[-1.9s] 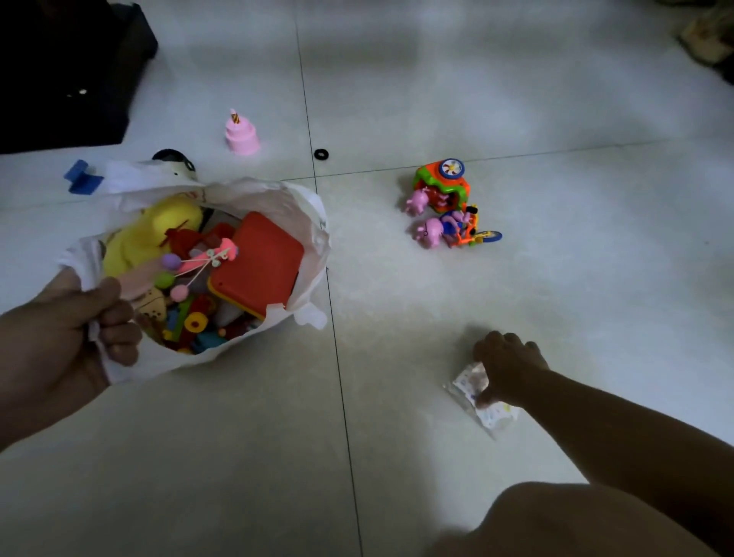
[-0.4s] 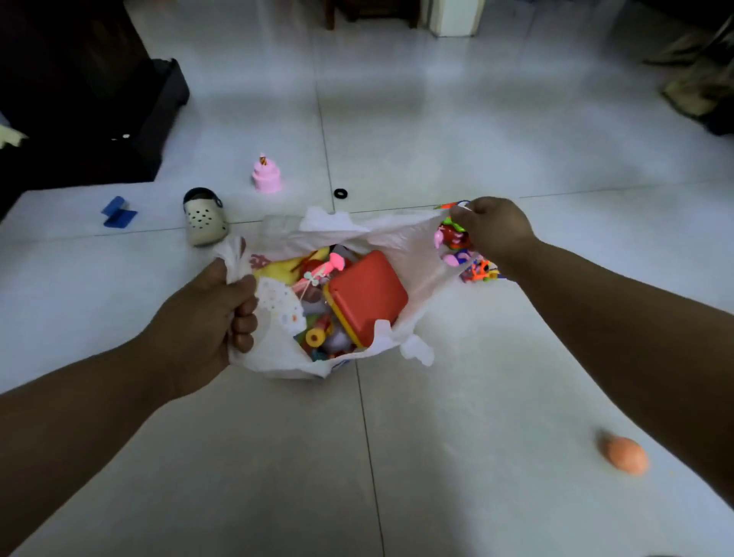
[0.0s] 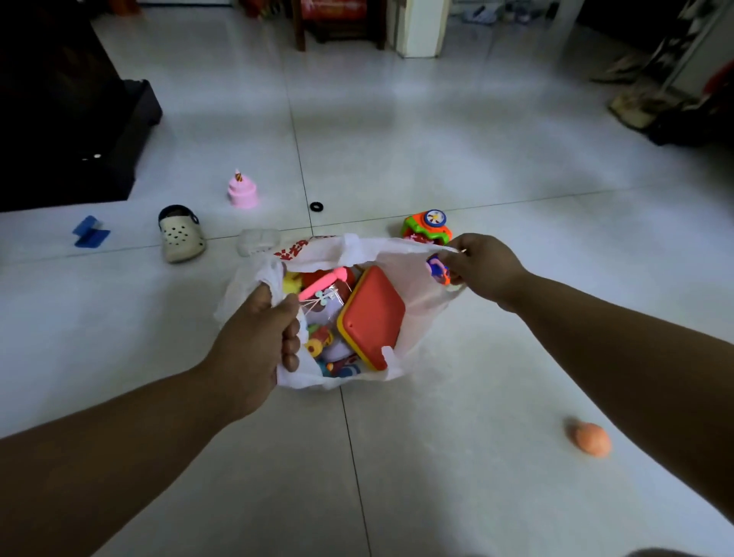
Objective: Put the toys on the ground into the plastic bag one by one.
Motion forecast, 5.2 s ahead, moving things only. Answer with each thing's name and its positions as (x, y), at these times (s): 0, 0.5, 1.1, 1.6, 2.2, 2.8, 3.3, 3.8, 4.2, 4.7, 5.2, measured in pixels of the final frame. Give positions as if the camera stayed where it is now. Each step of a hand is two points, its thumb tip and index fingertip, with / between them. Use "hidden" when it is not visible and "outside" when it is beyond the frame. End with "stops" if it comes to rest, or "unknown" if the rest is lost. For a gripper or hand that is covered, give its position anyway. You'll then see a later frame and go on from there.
white plastic bag: (338, 308) (368, 317) (390, 323) (352, 309) (375, 279) (382, 258) (384, 269) (374, 288) (300, 290) (310, 295) (271, 283)
orange toy egg: (592, 439) (592, 439) (595, 398) (360, 315) hidden hidden hidden hidden hidden hidden hidden
Peppa Pig tricycle toy: (430, 241) (430, 241) (430, 241) (430, 241) (430, 241) (434, 241) (450, 245) (476, 174) (386, 308) (324, 277) outside
left hand: (296, 299)/(293, 297) (314, 312)/(310, 313) (344, 288)/(335, 312) (315, 298)/(301, 302) (324, 211)/(325, 185) (318, 210)/(319, 187) (328, 219)/(328, 195) (314, 258)/(311, 242) (269, 280)/(248, 269) (256, 255)/(257, 245) (199, 198)/(193, 190)
right hand: (438, 252)/(439, 260) (582, 436)/(582, 387) (573, 405)/(568, 385) (349, 338)/(336, 307) (449, 228)/(437, 212) (420, 281)/(428, 256) (444, 278)/(445, 259) (496, 197)/(483, 176) (425, 308)/(395, 302) (334, 273)/(308, 263) (374, 256)/(368, 196)

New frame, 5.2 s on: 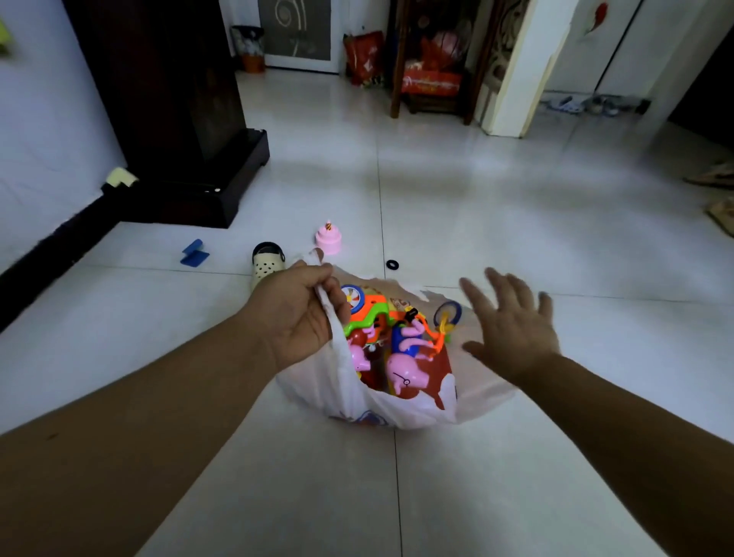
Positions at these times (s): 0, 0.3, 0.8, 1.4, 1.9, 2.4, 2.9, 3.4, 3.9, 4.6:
white plastic bag: (384, 362) (372, 360) (266, 327) outside outside outside outside stops
left hand: (333, 267)/(333, 262) (306, 256)/(305, 262) (128, 231)/(141, 213) outside outside outside outside outside outside outside
right hand: (467, 341)/(470, 281) (474, 286)/(480, 304) (261, 161)/(253, 168) outside outside outside outside outside outside outside

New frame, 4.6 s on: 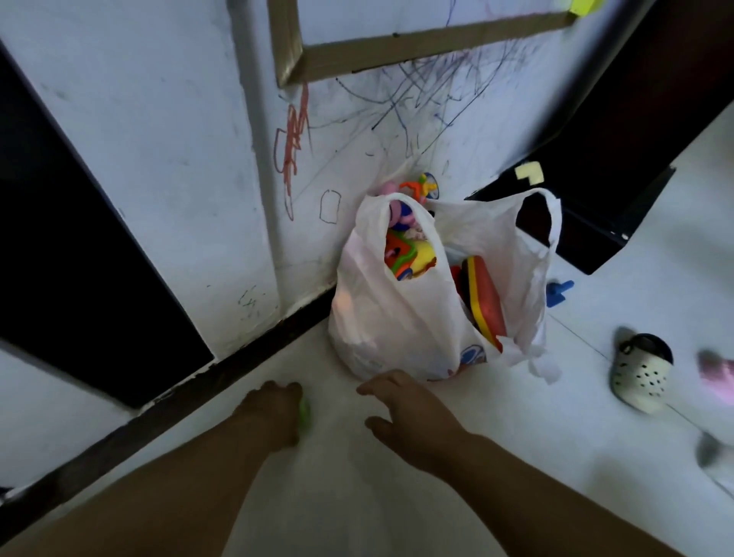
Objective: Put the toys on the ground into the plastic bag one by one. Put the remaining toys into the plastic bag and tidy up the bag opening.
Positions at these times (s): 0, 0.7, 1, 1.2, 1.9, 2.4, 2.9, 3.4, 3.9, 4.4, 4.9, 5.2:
white plastic bag: (439, 289) (439, 289) (439, 289) (439, 289) (437, 298) (425, 295) (419, 298) (429, 300) (413, 301) (405, 288) (399, 289) (399, 292)
Peppa Pig tricycle toy: (405, 224) (405, 224) (405, 224) (405, 224) (429, 219) (415, 225) (446, 254) (442, 280) (436, 266) stops
green bottle: (300, 413) (574, 247) (456, 293) (466, 290) (440, 352) stops
left hand: (297, 427)/(295, 393) (562, 280)/(547, 237) (446, 307)/(427, 270) (456, 310)/(440, 268) (447, 223)/(434, 168) (426, 216)/(406, 178) (450, 250)/(462, 204) (442, 259)/(462, 219) (409, 300)/(408, 309) (405, 228)/(419, 219) (448, 239)/(404, 192) (367, 250)/(348, 218)
right hand: (361, 414)/(350, 378) (635, 359)/(614, 320) (660, 350)/(633, 310) (584, 290)/(561, 255) (568, 204)/(552, 186) (578, 197)/(561, 169) (581, 189)/(574, 157) (588, 188)/(573, 153) (569, 186)/(557, 169) (552, 170)/(537, 148) (547, 207)/(559, 152) (600, 202)/(597, 173)

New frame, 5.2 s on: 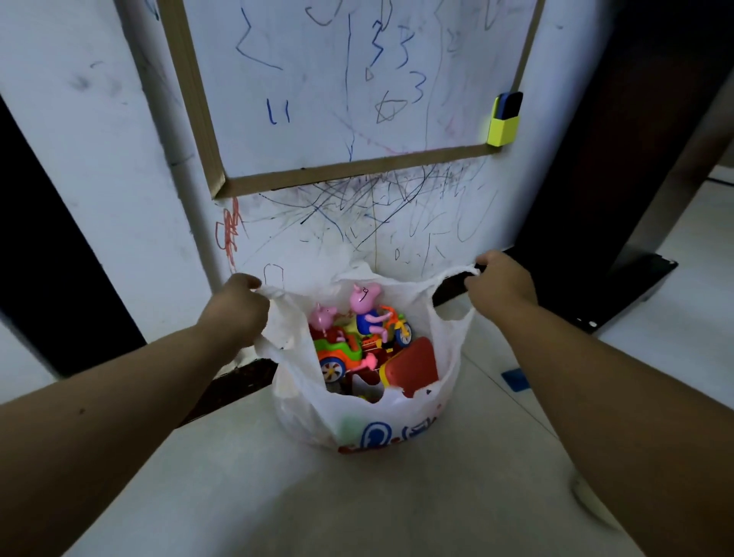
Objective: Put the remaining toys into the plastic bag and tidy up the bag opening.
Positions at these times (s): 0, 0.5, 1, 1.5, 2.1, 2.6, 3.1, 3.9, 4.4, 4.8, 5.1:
clear plastic box: hidden hidden outside outside outside outside (621, 380) (374, 352) (357, 378) stops
small black toy tire: hidden hidden hidden outside outside outside (678, 429) hidden hidden hidden hidden
left hand: (255, 298)/(257, 278) (331, 324)/(324, 262) (466, 359)/(491, 305) outside/(685, 526) outside outside (655, 416)/(621, 335) (381, 358)/(356, 310) (555, 412)/(561, 365) (696, 526)/(700, 485) (649, 493)/(651, 455)
right hand: (472, 277)/(476, 255) (404, 304)/(422, 245) (593, 378)/(589, 316) outside outside outside (652, 427)/(663, 433) (389, 294)/(394, 284) (670, 410)/(662, 392) outside outside

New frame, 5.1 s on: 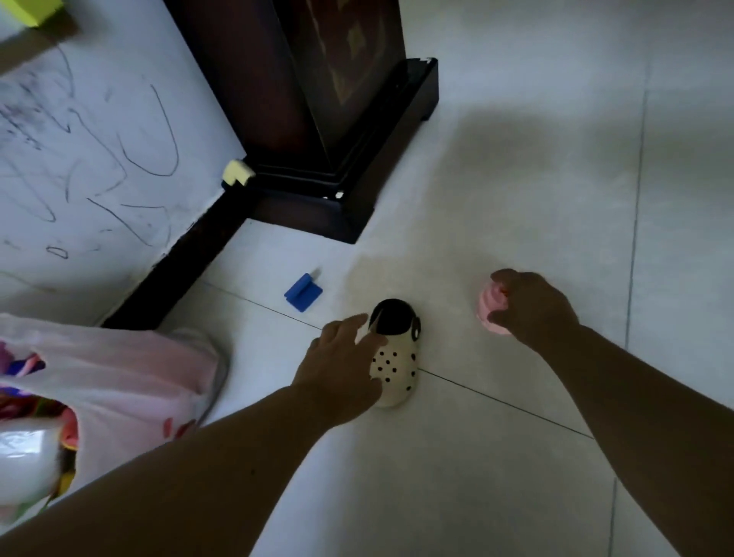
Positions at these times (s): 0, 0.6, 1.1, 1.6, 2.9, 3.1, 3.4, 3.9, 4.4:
pink toy cake: (497, 307) (462, 306) (461, 304) (480, 343) outside (4, 400) (13, 393) hidden hidden
blue plastic toy piece: (303, 293) (303, 293) (306, 300) (283, 321) outside outside hidden hidden hidden
left hand: (383, 375)/(387, 327) (318, 322)/(315, 284) (306, 297)/(299, 303) (252, 342)/(283, 285) outside outside outside outside outside
right hand: (483, 321)/(492, 279) (442, 309)/(452, 282) (443, 308)/(455, 277) (460, 342)/(474, 318) outside outside outside outside outside

